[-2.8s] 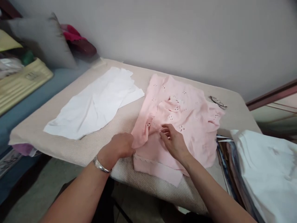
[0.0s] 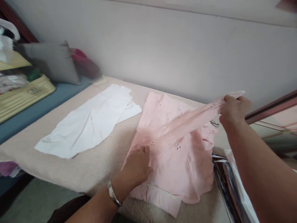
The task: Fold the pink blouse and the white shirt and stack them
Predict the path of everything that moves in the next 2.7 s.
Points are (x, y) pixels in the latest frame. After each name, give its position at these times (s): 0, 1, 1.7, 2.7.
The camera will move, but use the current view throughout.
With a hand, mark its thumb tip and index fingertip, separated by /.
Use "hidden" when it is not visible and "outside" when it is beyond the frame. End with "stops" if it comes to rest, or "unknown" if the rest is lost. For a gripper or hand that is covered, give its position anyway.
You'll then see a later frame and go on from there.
pink embroidered blouse: (174, 149) (169, 138) (170, 145) (170, 151)
left hand: (149, 167)/(148, 152) (138, 154)/(139, 147) (118, 138)/(122, 138) (144, 141)/(145, 144)

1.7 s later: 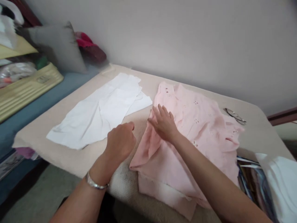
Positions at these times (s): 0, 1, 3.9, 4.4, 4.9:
pink embroidered blouse: (186, 142) (185, 149) (171, 135) (174, 127) (184, 128)
left hand: (128, 133)/(131, 132) (157, 138)/(157, 140) (186, 99)/(185, 98) (237, 121)/(233, 121) (240, 118)/(238, 118)
right hand: (149, 118)/(153, 107) (234, 185)/(237, 188) unknown

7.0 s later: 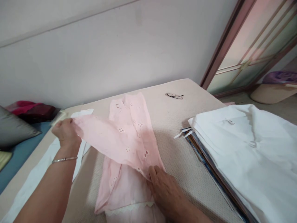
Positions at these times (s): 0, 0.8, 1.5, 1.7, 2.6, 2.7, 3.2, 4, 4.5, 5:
right hand: (154, 181)/(150, 181) (164, 159)/(166, 166) (155, 172)/(160, 176) (164, 168)/(172, 179) (154, 178)/(157, 179) (155, 175)/(154, 176) (157, 177)/(153, 176) (158, 176)/(152, 174) (156, 174)/(153, 174) (161, 177)/(152, 173)

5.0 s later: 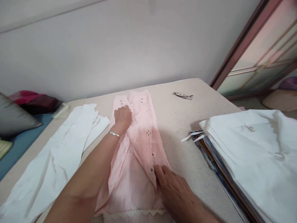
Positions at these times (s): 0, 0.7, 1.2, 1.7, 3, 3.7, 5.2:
pink embroidered blouse: (136, 152) (138, 146) (138, 146) (138, 148) (133, 148) (136, 138) (128, 139)
left hand: (130, 113)/(129, 111) (145, 110)/(144, 103) (143, 106)/(140, 103) (143, 103)/(144, 101) (137, 123)/(135, 116) (136, 114)/(135, 110) (113, 109)/(116, 110)
right hand: (165, 182)/(156, 177) (161, 179)/(155, 175) (162, 179)/(155, 176) (165, 185)/(155, 177) (149, 180)/(142, 169) unknown

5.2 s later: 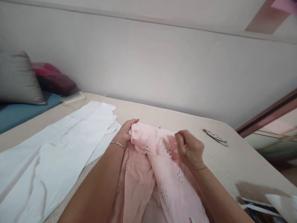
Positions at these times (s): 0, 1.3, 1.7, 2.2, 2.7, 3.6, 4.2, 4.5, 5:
pink embroidered blouse: (153, 173) (156, 177) (156, 179) (156, 184) (159, 215) outside outside outside outside
left hand: (139, 120)/(141, 123) (141, 127)/(143, 125) (138, 127)/(136, 124) (155, 136)/(152, 126) (130, 176)/(127, 168) outside outside outside outside
right hand: (176, 135)/(176, 138) (182, 135)/(182, 132) (182, 138)/(183, 135) (165, 144)/(165, 133) (191, 193)/(184, 171) outside outside outside outside

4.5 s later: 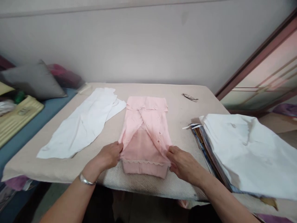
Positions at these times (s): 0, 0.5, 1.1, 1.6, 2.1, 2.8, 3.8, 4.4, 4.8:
pink embroidered blouse: (146, 136) (147, 135) (151, 136) (149, 125) (149, 124) (148, 125) (150, 148) stops
left hand: (118, 156)/(121, 152) (119, 152)/(123, 154) (124, 131)/(124, 130) (133, 115)/(131, 117) (133, 114)/(133, 113) (126, 114)/(124, 113) (122, 137)/(117, 140) (127, 123)/(124, 126) (128, 121)/(124, 125)
right hand: (174, 165)/(167, 159) (176, 158)/(173, 160) (183, 145)/(183, 145) (164, 117)/(165, 119) (167, 117)/(167, 119) (168, 116)/(172, 117) (182, 147)/(182, 148) (173, 125)/(174, 130) (174, 123)/(174, 127)

